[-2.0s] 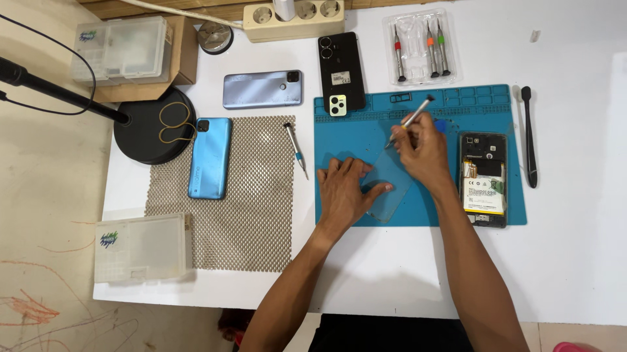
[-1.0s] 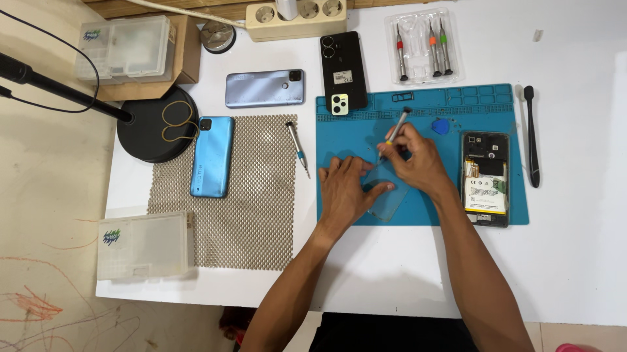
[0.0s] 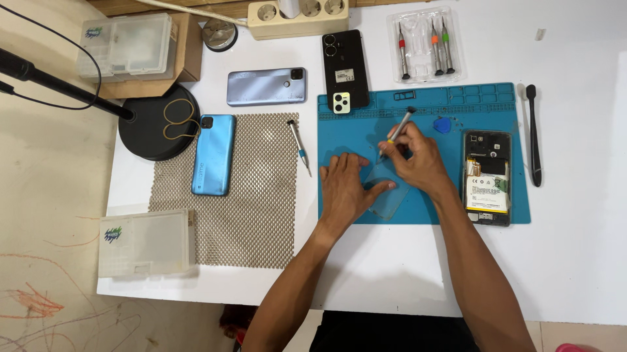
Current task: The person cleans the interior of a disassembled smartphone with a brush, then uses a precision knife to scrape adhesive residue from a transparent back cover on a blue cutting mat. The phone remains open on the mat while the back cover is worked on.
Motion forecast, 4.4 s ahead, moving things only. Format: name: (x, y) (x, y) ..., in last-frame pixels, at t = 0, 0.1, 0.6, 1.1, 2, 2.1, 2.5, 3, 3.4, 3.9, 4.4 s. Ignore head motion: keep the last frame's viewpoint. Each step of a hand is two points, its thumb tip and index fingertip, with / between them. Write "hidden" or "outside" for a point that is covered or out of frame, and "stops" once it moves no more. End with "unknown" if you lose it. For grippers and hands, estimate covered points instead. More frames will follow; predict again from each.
yellow-banded precision knife tool: (396, 134) (392, 136) (392, 136) (394, 134) (394, 136) (392, 138) (388, 143) stops
right hand: (379, 146)/(390, 137) (379, 145)/(390, 136) (379, 146)/(389, 138) (379, 144)/(390, 137) (379, 148)/(390, 139) (378, 150)/(389, 139) (373, 158)/(382, 148) stops

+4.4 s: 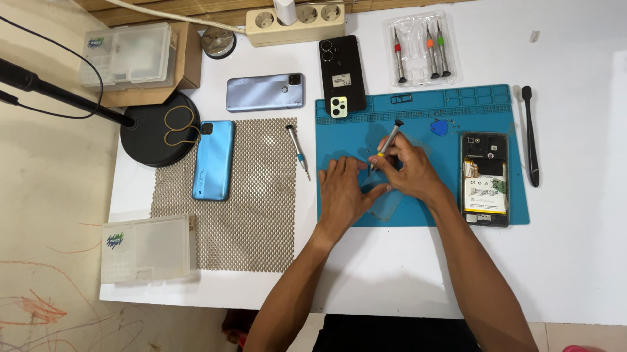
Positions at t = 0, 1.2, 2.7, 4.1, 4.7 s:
transparent phone back cover: (390, 189) (396, 170) (399, 179) (380, 190) (367, 197)
yellow-banded precision knife tool: (385, 147) (446, 141) (451, 146) (441, 137) (373, 175)
left hand: (389, 192)/(363, 169) (368, 172)/(375, 181) (372, 174)/(371, 163) (375, 177)/(371, 178) (384, 159)/(383, 156)
right hand: (373, 161)/(383, 149) (416, 140)/(431, 129) (429, 128)/(423, 149) (432, 127)/(426, 133) (382, 167)/(385, 161)

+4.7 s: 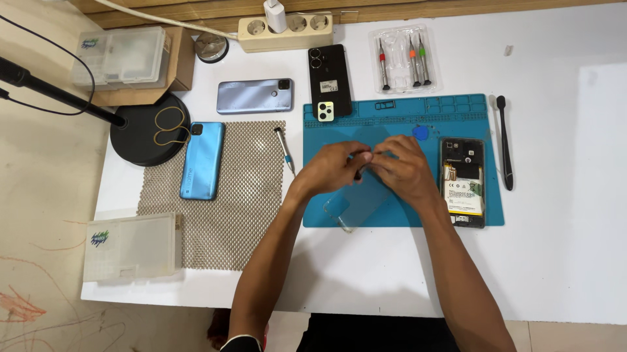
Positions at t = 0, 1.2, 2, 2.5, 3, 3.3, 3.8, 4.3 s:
transparent phone back cover: (355, 192) (364, 189) (372, 184) stops
left hand: (370, 155)/(369, 153) (346, 183)/(347, 174) (357, 174)/(362, 162) (358, 173)/(364, 161) (359, 174)/(366, 161) (362, 172)/(369, 158) (360, 175)/(368, 161) (358, 177)/(365, 162)
right hand: (369, 163)/(370, 157) (379, 153)/(384, 141) (373, 173)/(380, 141) stops

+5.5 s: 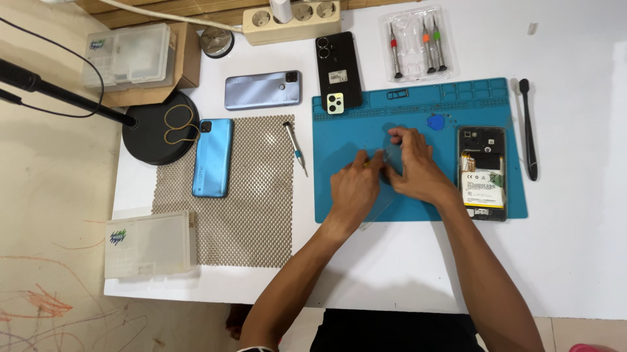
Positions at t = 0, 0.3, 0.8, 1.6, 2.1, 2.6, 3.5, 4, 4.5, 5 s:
yellow-banded precision knife tool: (365, 164) (359, 170) hidden hidden (361, 167) (354, 177) (356, 174) (346, 179) (353, 177) (352, 179)
left hand: (372, 166)/(379, 150) (367, 171)/(375, 158) (367, 172)/(374, 159) (364, 177)/(372, 161) (366, 171)/(373, 155) (379, 200)/(356, 177) (369, 175)/(370, 173) (357, 182)/(361, 169) (360, 178)/(366, 163) (361, 178)/(367, 163)
right hand: (384, 172)/(392, 133) (382, 169)/(394, 132) (382, 169)/(394, 132) (382, 169)/(394, 134) (382, 171)/(393, 135) (382, 161)/(395, 136) (419, 131)/(413, 131) (389, 156)/(407, 127) (377, 172)/(401, 132) (377, 171)/(402, 131)

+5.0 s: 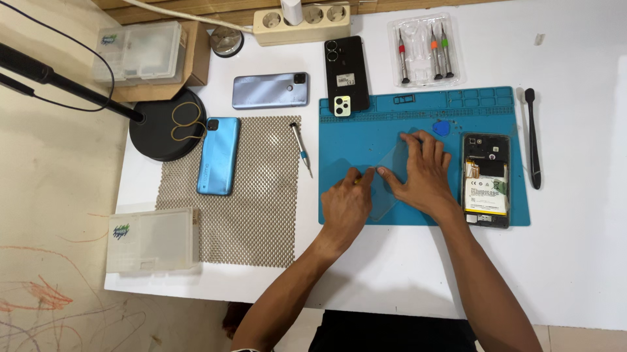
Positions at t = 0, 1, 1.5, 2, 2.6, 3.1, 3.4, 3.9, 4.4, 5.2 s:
transparent phone back cover: (388, 180) (388, 181) (389, 180) (389, 181) (391, 179) (390, 180) (388, 177) (387, 186) (366, 161) (393, 151)
yellow-banded precision knife tool: (356, 181) (360, 181) (358, 182) (356, 183) (355, 179) (353, 176) (350, 181) (347, 172) (342, 170) (348, 168)
left hand: (365, 181)/(371, 166) (365, 181)/(372, 166) (368, 177)/(375, 165) (365, 182)/(371, 168) (367, 182)/(374, 166) (373, 182)/(360, 166) (375, 198)/(354, 177) (362, 177)/(356, 173) (373, 169)/(359, 170) (367, 166)/(370, 165)
right hand: (381, 174)/(407, 136) (382, 176)/(407, 137) (382, 176)/(407, 137) (382, 176)/(409, 138) (383, 175)/(408, 136) (394, 148)/(408, 137) (383, 158)/(407, 139) (398, 167)/(401, 162) (392, 162)/(388, 155) (418, 145)/(409, 148)

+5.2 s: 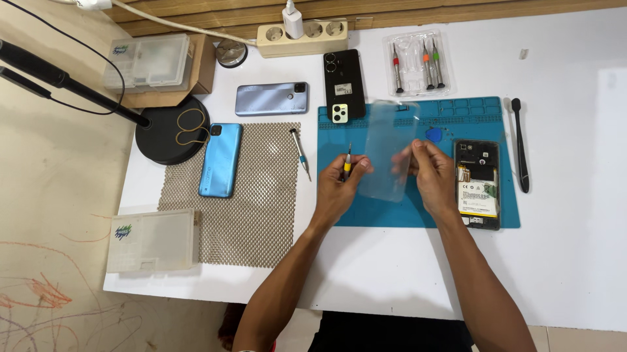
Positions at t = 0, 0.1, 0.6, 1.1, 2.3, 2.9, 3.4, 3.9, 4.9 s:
transparent phone back cover: (389, 151) (387, 166) (390, 161) (392, 151) (382, 154) (385, 158) (377, 166) (374, 160) (379, 175)
yellow-banded precision knife tool: (347, 167) (346, 168) (339, 161) (332, 158) (352, 188) (349, 171) (337, 165) stops
left hand: (365, 165)/(367, 165) (366, 165)/(367, 164) (356, 162)/(360, 154) (351, 156)/(353, 151) (365, 206)/(362, 190) (365, 171)/(368, 163) (350, 158)/(349, 149) (344, 156)/(343, 147) (357, 166)/(342, 180)
right hand: (412, 144)/(404, 148) (406, 149)/(418, 133) (423, 137)/(426, 129) (432, 136)/(432, 130) (409, 144)/(417, 125) (403, 152)/(396, 136) (389, 156)/(390, 153) (385, 160)/(394, 155) (394, 157)/(400, 135)

